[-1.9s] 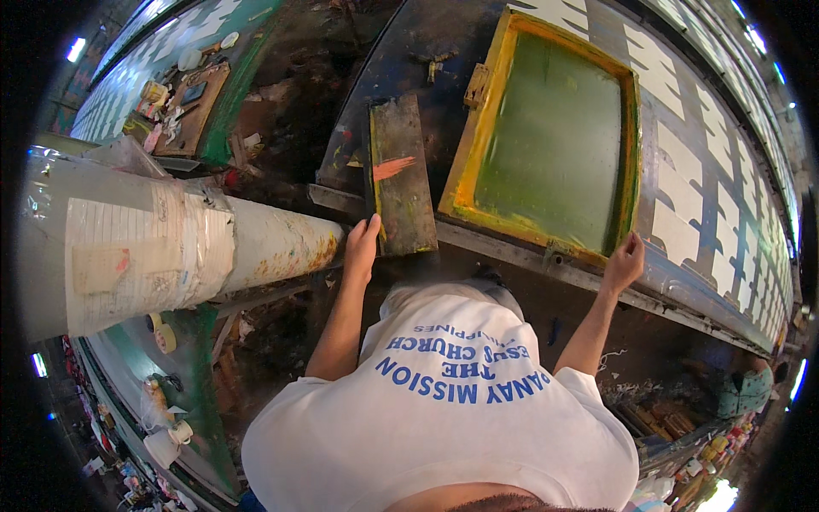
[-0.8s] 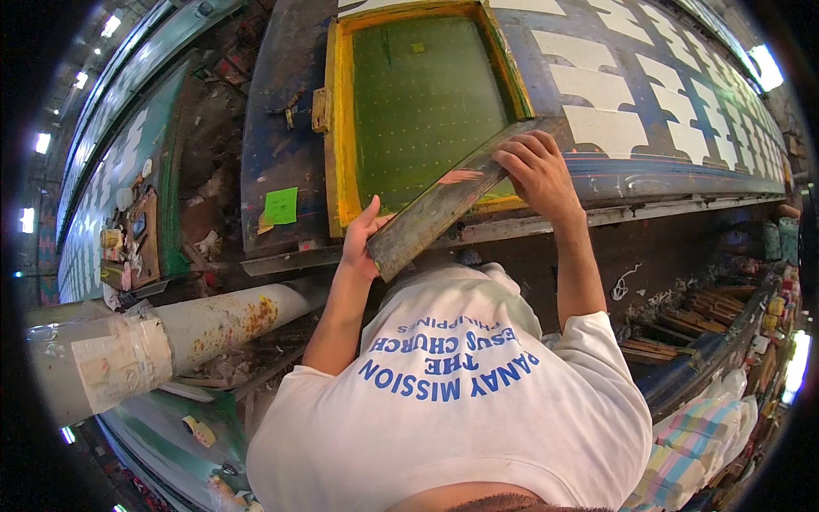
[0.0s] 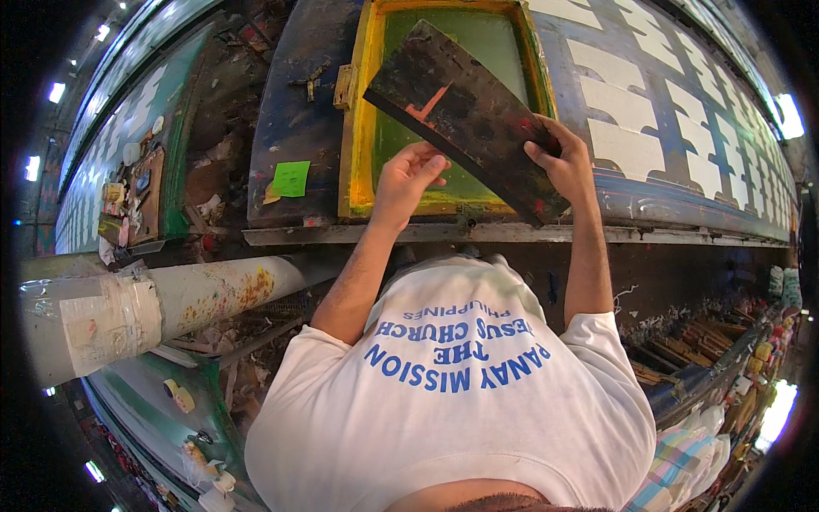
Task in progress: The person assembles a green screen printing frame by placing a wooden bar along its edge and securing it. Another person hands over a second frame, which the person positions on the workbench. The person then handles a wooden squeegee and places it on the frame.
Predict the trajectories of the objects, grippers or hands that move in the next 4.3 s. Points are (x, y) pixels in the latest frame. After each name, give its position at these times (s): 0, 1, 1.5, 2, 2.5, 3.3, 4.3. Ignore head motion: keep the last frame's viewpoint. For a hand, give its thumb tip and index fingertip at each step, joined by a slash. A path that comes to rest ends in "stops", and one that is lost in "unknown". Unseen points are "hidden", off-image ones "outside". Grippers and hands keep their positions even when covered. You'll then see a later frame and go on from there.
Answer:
paint-stained wooden squeegee: (471, 119) (454, 143) (480, 146) (489, 157) (458, 148) (434, 143) (470, 151)
left hand: (443, 161)/(443, 150) (481, 195)/(473, 176) (470, 166)/(462, 172) (479, 172)/(461, 181) (463, 181)/(454, 171) (448, 175)/(438, 167) (461, 170)/(446, 165)
right hand: (523, 145)/(530, 116) (539, 154)/(543, 145) (617, 290)/(617, 281) (601, 253)/(604, 247) (492, 219)/(493, 207) (483, 217)/(489, 213) (548, 270)/(551, 269)

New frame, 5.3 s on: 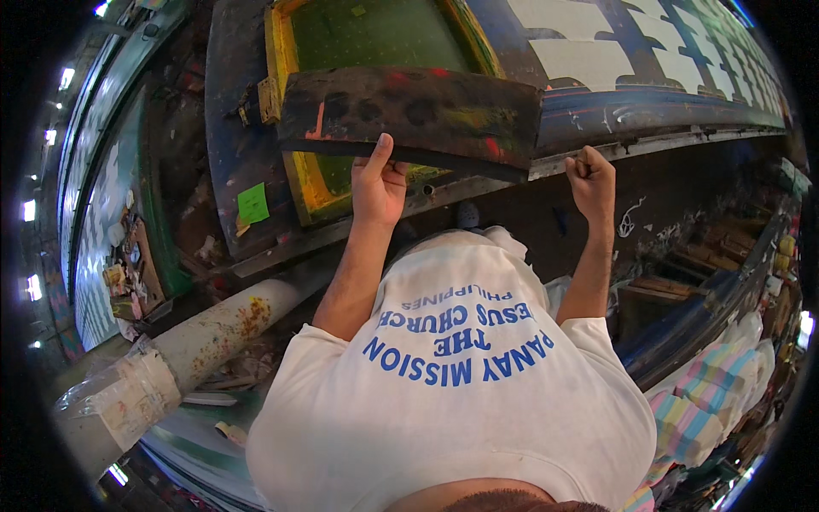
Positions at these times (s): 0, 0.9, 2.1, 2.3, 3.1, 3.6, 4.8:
paint-stained wooden squeegee: (413, 118) (412, 137) (406, 135) (414, 140) (410, 149) (419, 148) (421, 139)
left hand: (385, 138)/(381, 135) (338, 130)/(363, 136) (330, 193)/(328, 189) (330, 197)/(329, 195) (333, 196)/(336, 192) (342, 191)/(340, 190) (323, 229)/(324, 220)
right hand: (567, 168)/(575, 169) (465, 128)/(441, 106) (428, 134)/(404, 125) (424, 144)/(403, 138) (423, 144)/(413, 134) (434, 142)/(420, 130) (422, 147)/(421, 132)

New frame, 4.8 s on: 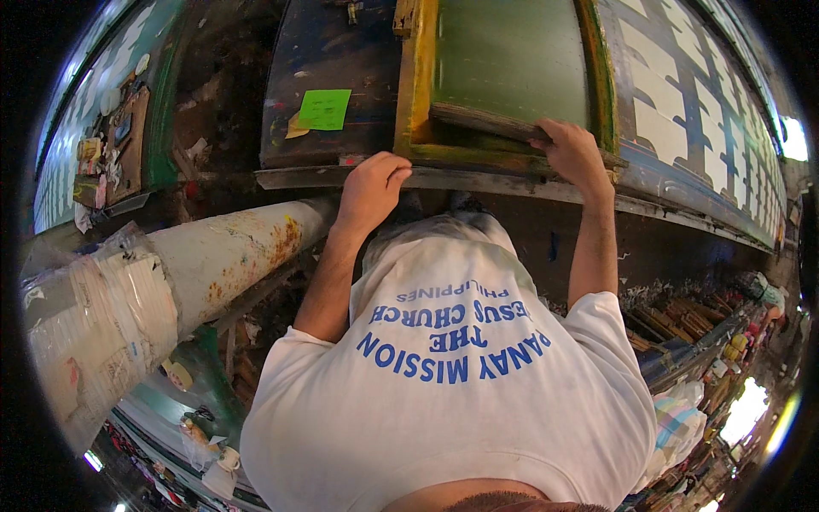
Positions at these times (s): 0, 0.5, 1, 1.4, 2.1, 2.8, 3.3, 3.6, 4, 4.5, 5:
paint-stained wooden squeegee: (527, 133) (519, 137) (508, 161) stops
left hand: (403, 174)/(406, 165) (419, 150)/(418, 147) (380, 133)/(377, 130) (453, 124)/(446, 114) (506, 134)/(506, 124) (561, 135)/(553, 115) (562, 112)/(553, 102) (541, 102)/(534, 104) (485, 187)/(474, 180) (425, 208)/(409, 203) (492, 129)/(479, 126)
right hand: (537, 142)/(542, 129) (533, 139)/(530, 125) (525, 170)/(513, 154) (552, 168)/(549, 154) (585, 138)/(574, 131) (619, 180)/(621, 170) (605, 177)/(609, 165) (605, 167)/(606, 154) (566, 119)/(561, 111) (562, 118)/(562, 114) (605, 143)/(606, 143)

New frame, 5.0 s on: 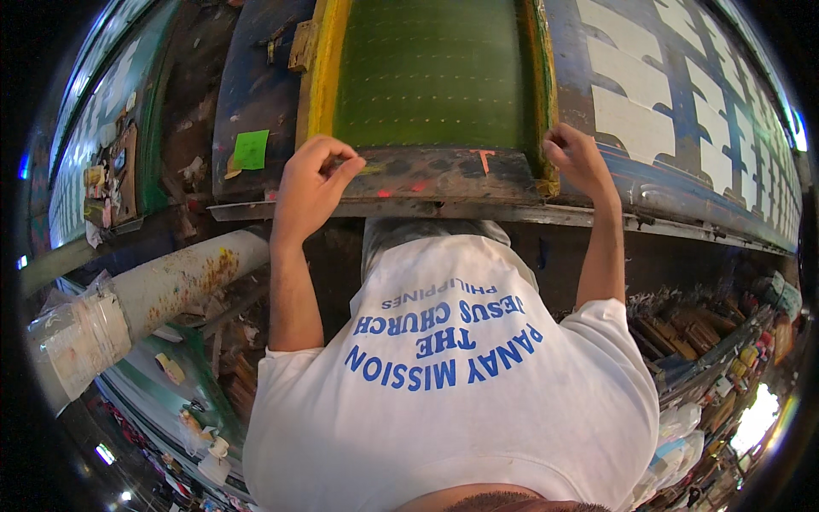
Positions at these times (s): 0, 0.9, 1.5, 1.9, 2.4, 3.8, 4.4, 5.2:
paint-stained wooden squeegee: (433, 174) (433, 174) (433, 174) (433, 174) (433, 174) (322, 59) (257, 111) (266, 94)
left hand: (361, 160)/(351, 158) (386, 142)/(389, 111) (434, 101)/(431, 102) (344, 145)/(344, 161) (356, 174)/(364, 190) (285, 152)/(278, 138) (252, 197)/(249, 191) (251, 159)/(247, 155)
right hand: (546, 145)/(550, 145) (574, 223)/(568, 214) (535, 158)/(535, 158) (476, 109)/(490, 74) (435, 140)/(419, 106) (475, 148)/(471, 102) (347, 149)/(334, 143) (393, 170)/(382, 147)

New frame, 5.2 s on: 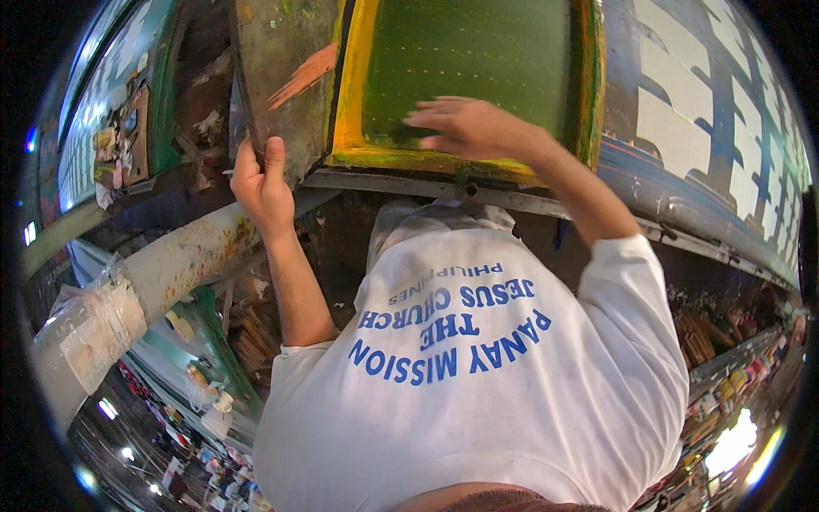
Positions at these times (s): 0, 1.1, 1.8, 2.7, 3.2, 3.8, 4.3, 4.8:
paint-stained wooden squeegee: (292, 64) (557, 133) (605, 169) (603, 163) (627, 184) stops
yellow screen printing frame with green mesh: (467, 51) (467, 51) (467, 51) (467, 51) (467, 51) (476, 28) (532, 107) (589, 302)
left hand: (273, 133)/(269, 126) (536, 128)/(539, 136) (603, 203)/(599, 193) (607, 213)/(597, 181) (338, 16)/(307, 23) outside unknown
right hand: (426, 149)/(415, 122) (570, 210)/(579, 186) (617, 269)/(622, 253) (632, 262)/(633, 251) (625, 238)/(631, 228) (590, 165)/(608, 162) (554, 232)/(569, 226) (549, 293)/(575, 304)

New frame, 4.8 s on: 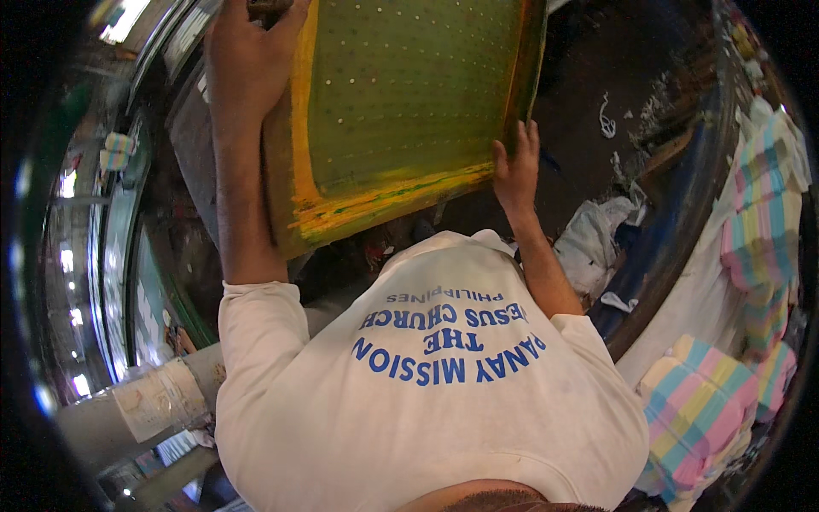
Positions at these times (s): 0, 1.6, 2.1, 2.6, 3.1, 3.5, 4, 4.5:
yellow screen printing frame with green mesh: (409, 70) (524, 94) (516, 82) (489, 74) (419, 68) (292, 81) (274, 107) (304, 113)
left hand: outside (491, 18)/outside (474, 13)/outside (439, 13)/outside (315, 18)/outside (177, 94)/(132, 99) (187, 165)/(166, 172) (234, 171)/(215, 179)
right hand: (495, 140)/(516, 120) (443, 235)/(429, 195) (506, 181)/(521, 152) (514, 188)/(511, 160) (525, 165)/(506, 149) (490, 80)/(473, 56) (373, 45)/(387, 45) (399, 70)/(410, 57)

